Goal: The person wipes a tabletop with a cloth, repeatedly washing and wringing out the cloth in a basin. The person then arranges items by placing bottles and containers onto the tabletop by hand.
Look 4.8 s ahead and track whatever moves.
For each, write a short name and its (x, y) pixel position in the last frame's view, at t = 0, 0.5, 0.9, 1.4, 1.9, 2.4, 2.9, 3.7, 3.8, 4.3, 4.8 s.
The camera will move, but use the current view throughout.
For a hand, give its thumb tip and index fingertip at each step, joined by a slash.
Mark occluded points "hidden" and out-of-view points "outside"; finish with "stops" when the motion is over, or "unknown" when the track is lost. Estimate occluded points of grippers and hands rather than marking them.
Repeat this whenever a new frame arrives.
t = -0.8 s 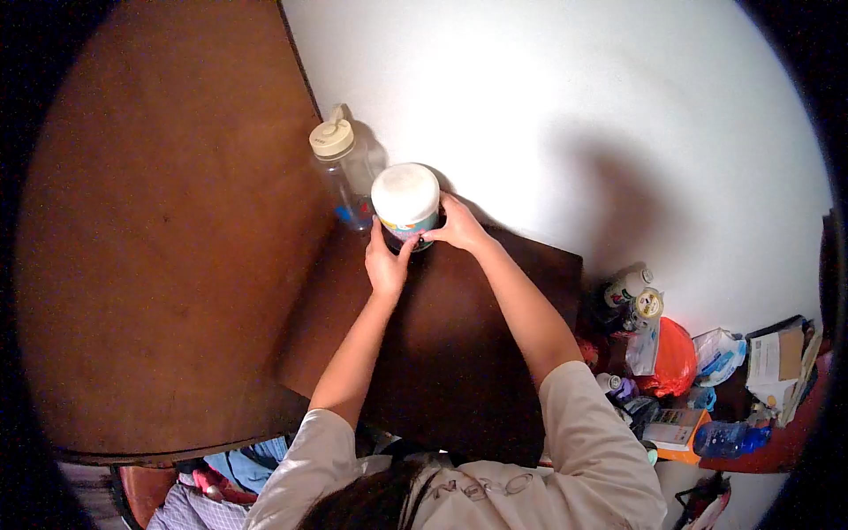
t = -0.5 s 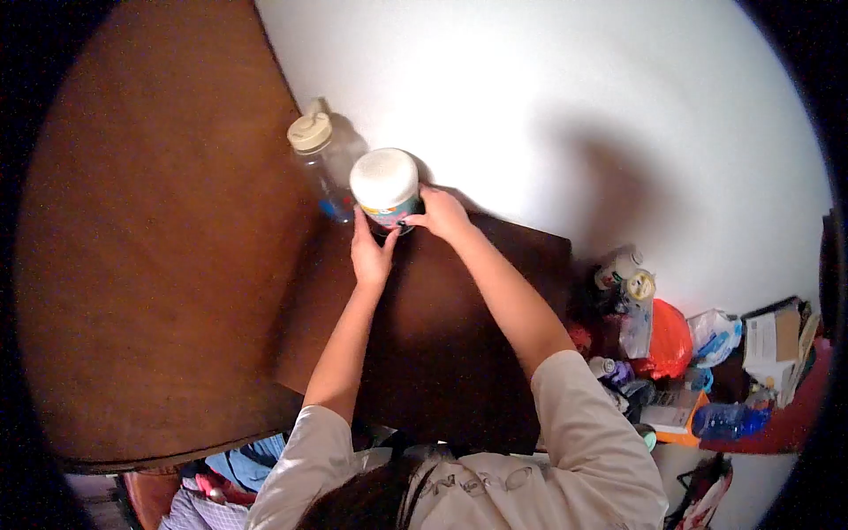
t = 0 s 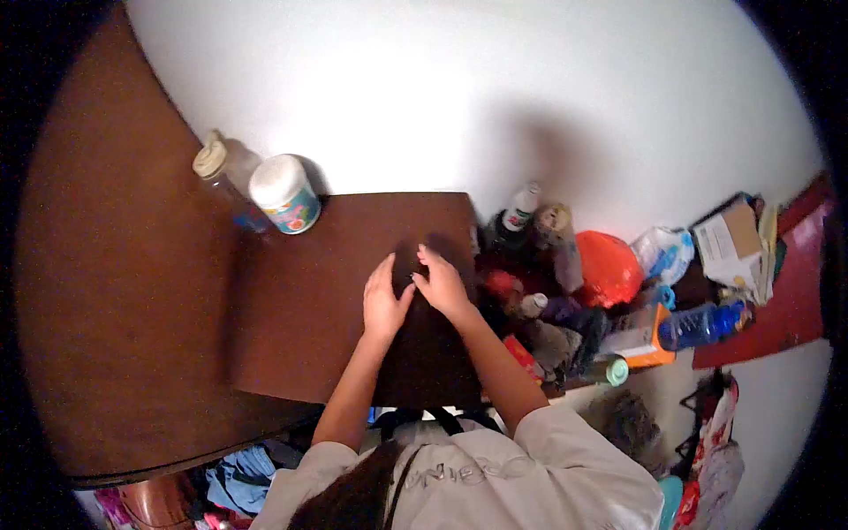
blue water bottle: (702, 326) (702, 326) (702, 327) (686, 305) (604, 228) (367, 265) (337, 287) (334, 179) stops
left hand: (410, 286)/(390, 255) (609, 333)/(612, 299) (686, 360)/(693, 318) (657, 346)/(662, 304) (580, 280)/(563, 231) (373, 260)/(305, 240) (304, 254)/(257, 231) (338, 328)/(315, 308) (339, 329)/(314, 307) (350, 321)/(327, 300) (469, 349)/(452, 325)
right hand: (413, 277)/(423, 245) (613, 325)/(632, 306) (684, 348)/(716, 356) (667, 321)/(693, 318) (585, 261)/(597, 234) (390, 304)/(389, 247) (361, 314)/(353, 260) (337, 210)/(347, 173) (337, 210)/(347, 172) (394, 285)/(410, 238) (514, 298)/(527, 267)

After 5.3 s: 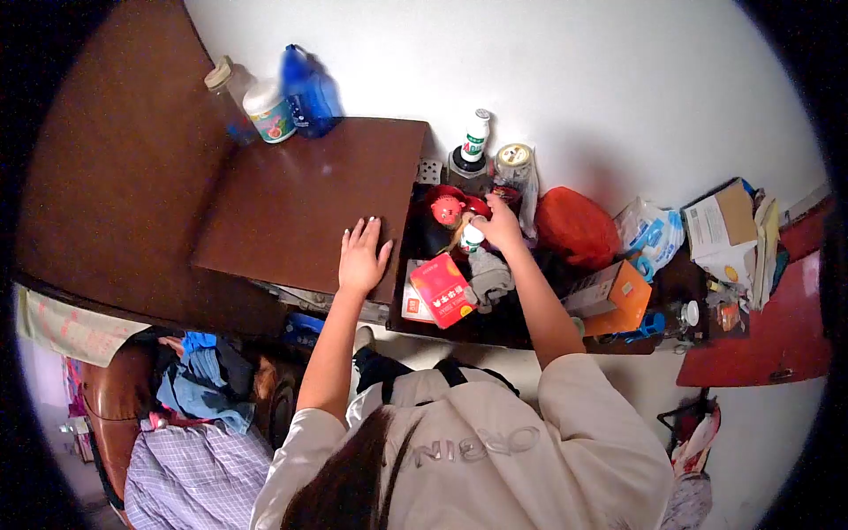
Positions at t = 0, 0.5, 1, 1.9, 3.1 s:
small white bottle with green label: (472, 235) (473, 228) (335, 181) (197, 194) (211, 133)
left hand: (388, 244)/(376, 221) (389, 243)/(375, 219) (352, 218)/(306, 194) (231, 226)/(197, 215) (265, 225)/(259, 213)
right hand: (474, 218)/(488, 196) (476, 216)/(481, 199) (335, 164)/(338, 131) (213, 209)/(220, 193) (384, 146)/(388, 129)

